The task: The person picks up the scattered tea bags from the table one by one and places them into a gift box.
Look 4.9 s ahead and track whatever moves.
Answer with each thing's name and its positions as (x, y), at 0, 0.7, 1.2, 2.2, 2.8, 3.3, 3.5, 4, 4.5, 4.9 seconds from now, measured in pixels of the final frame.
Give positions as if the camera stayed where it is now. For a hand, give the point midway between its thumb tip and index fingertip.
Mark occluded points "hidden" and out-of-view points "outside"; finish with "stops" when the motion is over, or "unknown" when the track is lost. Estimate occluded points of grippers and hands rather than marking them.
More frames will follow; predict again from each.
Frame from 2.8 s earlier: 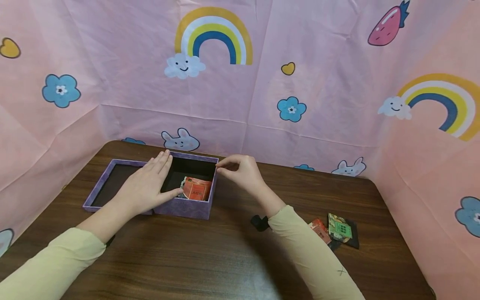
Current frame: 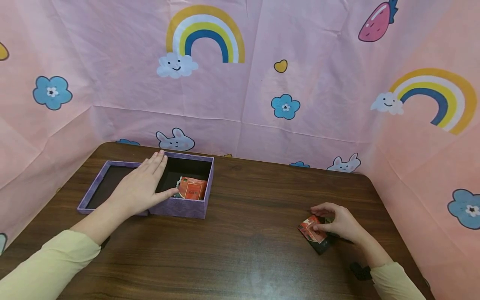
orange and black tea bag: (317, 232) (316, 233) (308, 228) (300, 204) (280, 189) (259, 174) (249, 170) (221, 161) (196, 160) (189, 169)
right hand: (303, 218) (301, 223) (297, 221) (292, 193) (275, 177) (255, 163) (246, 159) (220, 149) (195, 148) (185, 157)

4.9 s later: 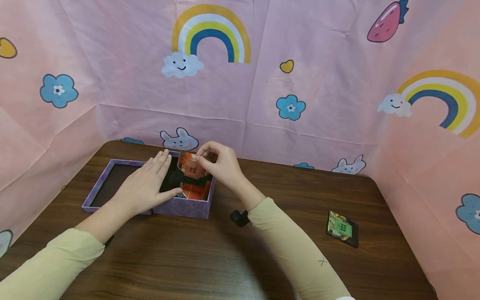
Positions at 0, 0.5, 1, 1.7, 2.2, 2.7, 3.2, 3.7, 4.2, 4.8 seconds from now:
orange and black tea bag: (193, 169) (193, 181) (194, 185) stops
right hand: (190, 157) (188, 170) (190, 173) (191, 173) (202, 168) (226, 166) (256, 170) (286, 179) (311, 192) (327, 207)

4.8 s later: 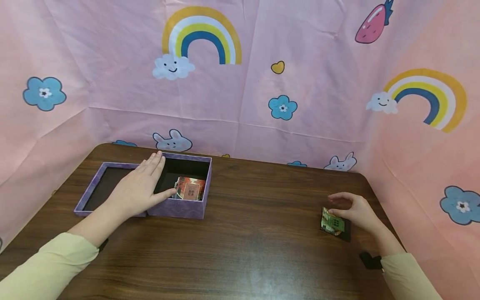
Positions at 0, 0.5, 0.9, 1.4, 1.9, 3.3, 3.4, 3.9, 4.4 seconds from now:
green and black tea bag: (335, 224) (335, 224) (335, 220) (334, 221) (332, 222) (318, 192) (312, 189) (281, 174) (246, 166)
right hand: (320, 204) (323, 211) (322, 214) (319, 218) (320, 218) (313, 182) (309, 180) (281, 166) (247, 156)

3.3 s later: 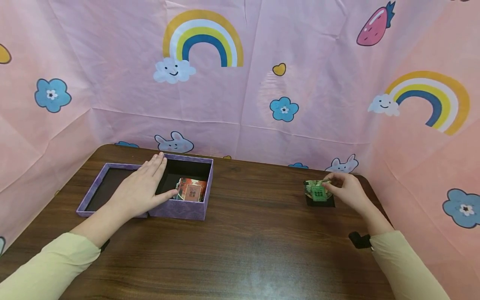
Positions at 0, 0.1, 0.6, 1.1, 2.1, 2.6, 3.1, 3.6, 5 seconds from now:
green and black tea bag: (319, 193) (314, 191) (282, 175) (247, 167) (192, 165) (190, 179) (190, 185) (190, 187) (191, 190)
right hand: (315, 184) (311, 181) (282, 167) (249, 157) (197, 155) (191, 169) (190, 174) (191, 177) (196, 176)

